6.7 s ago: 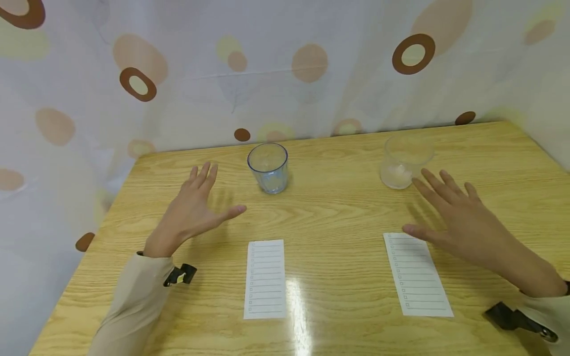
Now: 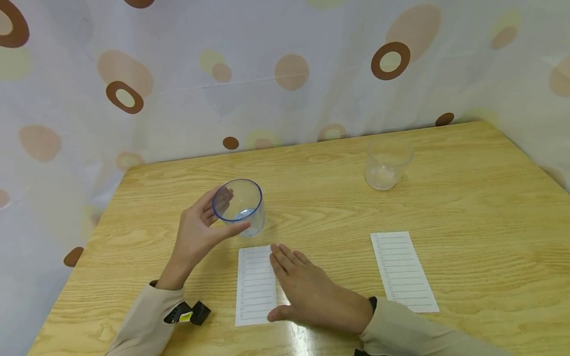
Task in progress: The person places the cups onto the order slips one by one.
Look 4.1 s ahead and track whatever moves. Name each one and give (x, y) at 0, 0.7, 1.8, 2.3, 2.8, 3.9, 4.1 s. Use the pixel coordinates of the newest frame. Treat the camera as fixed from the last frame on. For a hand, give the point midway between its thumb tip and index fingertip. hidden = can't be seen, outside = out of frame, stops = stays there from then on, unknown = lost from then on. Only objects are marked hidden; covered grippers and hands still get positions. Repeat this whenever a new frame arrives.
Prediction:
blue-rimmed transparent cup: (240, 208) (235, 237) (242, 274) (243, 273) (244, 271) stops
left hand: (246, 204) (241, 235) (248, 270) (248, 270) (248, 268) (296, 231) (335, 239)

